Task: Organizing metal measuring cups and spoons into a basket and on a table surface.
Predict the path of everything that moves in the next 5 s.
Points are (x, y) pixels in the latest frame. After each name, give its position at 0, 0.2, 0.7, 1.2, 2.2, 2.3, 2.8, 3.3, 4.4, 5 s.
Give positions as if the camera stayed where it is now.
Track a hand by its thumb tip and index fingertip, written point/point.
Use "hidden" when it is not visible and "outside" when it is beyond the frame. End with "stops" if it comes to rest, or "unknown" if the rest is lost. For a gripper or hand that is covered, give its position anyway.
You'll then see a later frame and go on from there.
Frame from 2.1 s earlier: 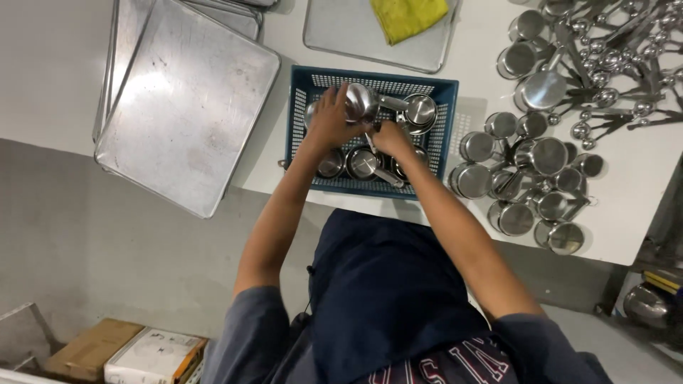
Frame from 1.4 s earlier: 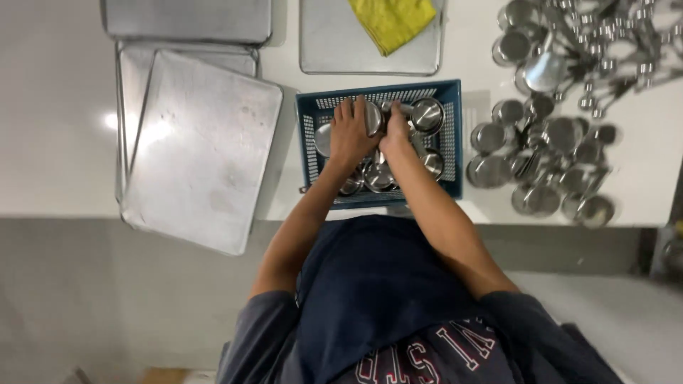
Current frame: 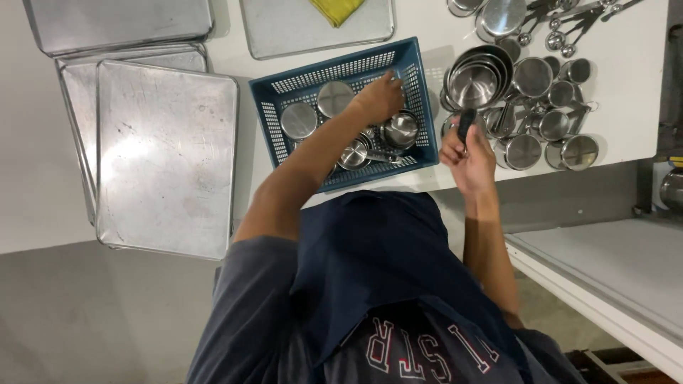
nested steel measuring cup set: (477, 81) (465, 72) (375, 91) (369, 99) stops
nested steel measuring cup set: (400, 129) (401, 114) (244, 143) (324, 128) (474, 129) (467, 126) (409, 126) (385, 140) (379, 131) (379, 131)
nested steel measuring cup set: (354, 153) (354, 153) (354, 153) (357, 157) (361, 165) (356, 148) (347, 149) (347, 155) (345, 151) (336, 148)
left hand: (395, 109)/(394, 101) (377, 115)/(370, 107) (261, 167)/(264, 170) (341, 155)/(344, 167) (383, 170)/(386, 160) (383, 165)/(385, 158) (373, 172)/(374, 169) (342, 170)/(360, 136) (314, 149)/(314, 108) (321, 128)/(295, 93)
right hand: (475, 127)/(454, 122) (452, 115)/(441, 119) (395, 124)/(400, 115) (362, 156)/(362, 147) (451, 146)/(442, 150) (448, 145)/(439, 148) (411, 147)/(412, 155) (401, 157)/(395, 154) (357, 171)/(370, 169) (325, 189)/(316, 160)

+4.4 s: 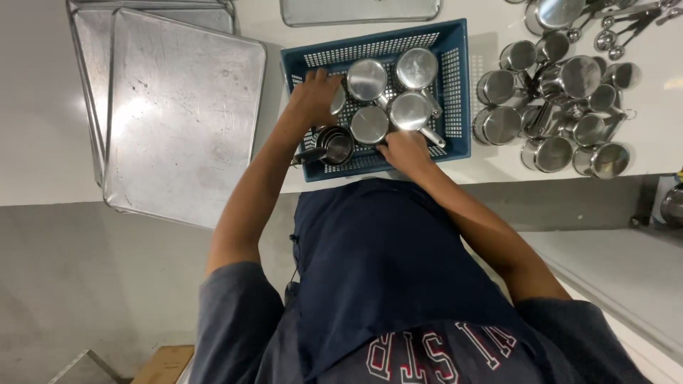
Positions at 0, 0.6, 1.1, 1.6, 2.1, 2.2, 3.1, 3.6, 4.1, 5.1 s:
nested steel measuring cup set: (329, 98) (326, 81) (324, 76) (324, 76) (325, 74) (327, 77) (333, 92) stops
nested steel measuring cup set: (334, 146) (334, 143) (339, 142) (349, 101) (402, 101) (367, 118) (335, 125) (334, 132) stops
left hand: (333, 121)/(337, 77) (342, 99)/(318, 59) (318, 150)/(313, 146) (327, 124)/(337, 133) (319, 95)/(339, 80) (324, 90)/(348, 72) (328, 151)/(332, 113) (330, 147)/(335, 110) (349, 118)/(335, 77) (317, 118)/(292, 95)
right hand: (375, 149)/(389, 148) (342, 164)/(335, 132) (354, 156)/(348, 126) (358, 157)/(348, 151) (379, 120)/(377, 140) (354, 143)/(350, 152) (347, 153)/(356, 145) (362, 154)/(369, 154) (356, 151)/(361, 132) (445, 114)/(472, 87)

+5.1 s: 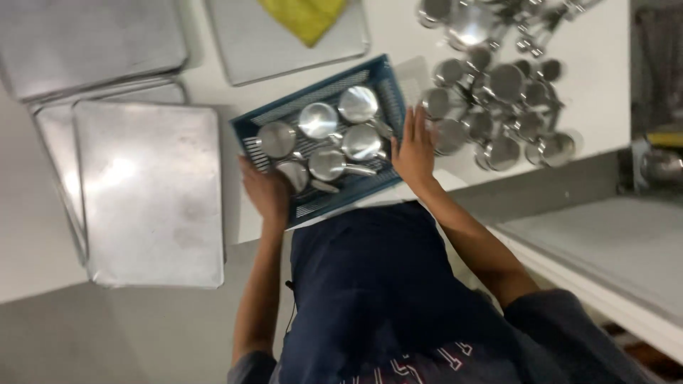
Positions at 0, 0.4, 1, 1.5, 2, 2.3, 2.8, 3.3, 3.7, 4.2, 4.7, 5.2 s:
blue plastic basket: (322, 141) (348, 140) (337, 162) stops
nested steel measuring cup set: (505, 83) (505, 83) (535, 72) (433, 121) (314, 174) (275, 207) (278, 221) (281, 220) (309, 223) (334, 229) stops
left hand: (271, 167)/(241, 153) (297, 147)/(277, 131) (313, 195)/(310, 191) (310, 206)/(305, 204) (284, 212)/(274, 199) (290, 232)/(254, 201) (294, 233)/(266, 200) (300, 220)/(270, 194) (328, 212)/(304, 187) (450, 183)/(446, 170) (499, 176)/(496, 160) (506, 182)/(504, 170)
right hand: (388, 138)/(403, 110) (484, 132)/(492, 119) (519, 101)/(523, 106) (424, 147)/(425, 154) (331, 193)/(333, 180) (306, 210)/(309, 198) (323, 213)/(324, 207) (317, 210)/(322, 207) (361, 208)/(360, 201) (498, 181)/(502, 174) (601, 143)/(603, 127) (591, 124)/(583, 119)

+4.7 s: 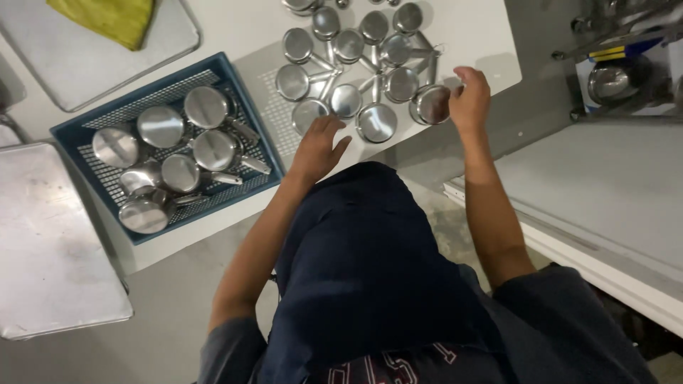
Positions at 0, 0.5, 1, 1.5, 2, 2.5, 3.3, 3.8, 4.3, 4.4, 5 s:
steel measuring cup set on a ring: (414, 75) (425, 81) (403, 98) (407, 83) (408, 49) (424, 85) (418, 107) (401, 105) (401, 101) (402, 101) (397, 117)
left hand: (349, 141)/(342, 124) (355, 146)/(352, 133) (354, 151)/(349, 143) (374, 159)/(368, 151) (386, 159)/(382, 152) (370, 141)/(373, 110) (379, 133)/(380, 131) (375, 118)/(372, 119) (380, 132)/(369, 121) (385, 138)/(377, 123) (406, 103)/(398, 85)
right hand: (459, 86)/(456, 69) (450, 68)/(442, 63) (437, 92)/(424, 89) (443, 67)/(422, 57) (452, 49)/(452, 44) (428, 120)/(409, 122) (414, 163)/(396, 165) (416, 136)/(399, 143) (419, 130)/(409, 147) (421, 128)/(410, 149) (437, 144)/(428, 163)

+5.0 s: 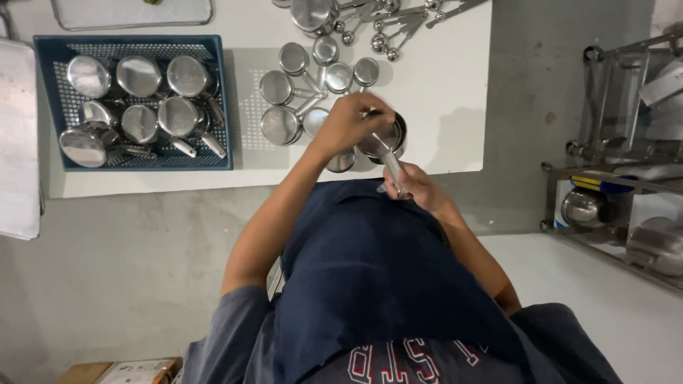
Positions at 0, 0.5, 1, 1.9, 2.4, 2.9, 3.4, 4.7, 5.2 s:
steel measuring cup set on a ring: (381, 135) (454, 83) (405, 117) (419, 116) (353, 144) (356, 142) (299, 144) (106, 168) (86, 207)
left hand: (392, 121)/(390, 104) (380, 187)/(392, 149) (368, 167)/(380, 152) (361, 171)/(370, 170) (374, 183)/(388, 160) (350, 126)/(347, 115) (355, 145)/(320, 108) (109, 252)/(132, 242) outside/(62, 374)
right hand: (405, 168)/(393, 183) (425, 137)/(409, 126) (421, 152)/(407, 153) (404, 148)/(397, 142) (381, 179)/(372, 181) (374, 179)/(371, 180) (351, 183)/(348, 181) (203, 172)/(209, 163) (216, 183)/(224, 175)

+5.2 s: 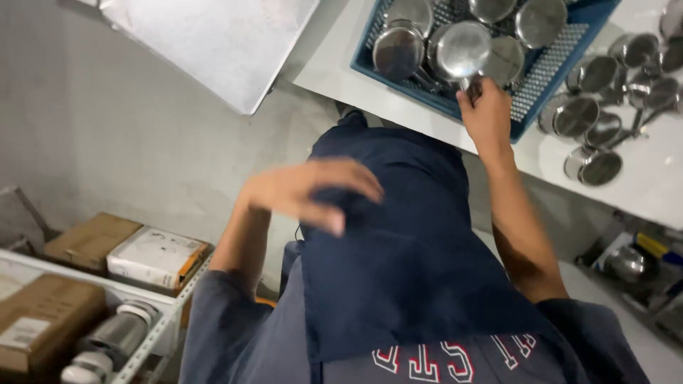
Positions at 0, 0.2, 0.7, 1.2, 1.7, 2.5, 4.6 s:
steel measuring cup set on a ring: (462, 50) (469, 46) (441, 48) stops
left hand: (337, 230)/(371, 202) (367, 366)/(427, 330) outside (508, 361)/(584, 358) (276, 332)/(294, 321) (283, 175)/(271, 141) (473, 188)/(487, 168)
right hand: (459, 93)/(473, 90) (464, 96)/(479, 87) (472, 119)/(483, 107) (585, 316)/(571, 293) (517, 369)/(491, 362) (524, 178)/(537, 161) (568, 174)/(563, 171)

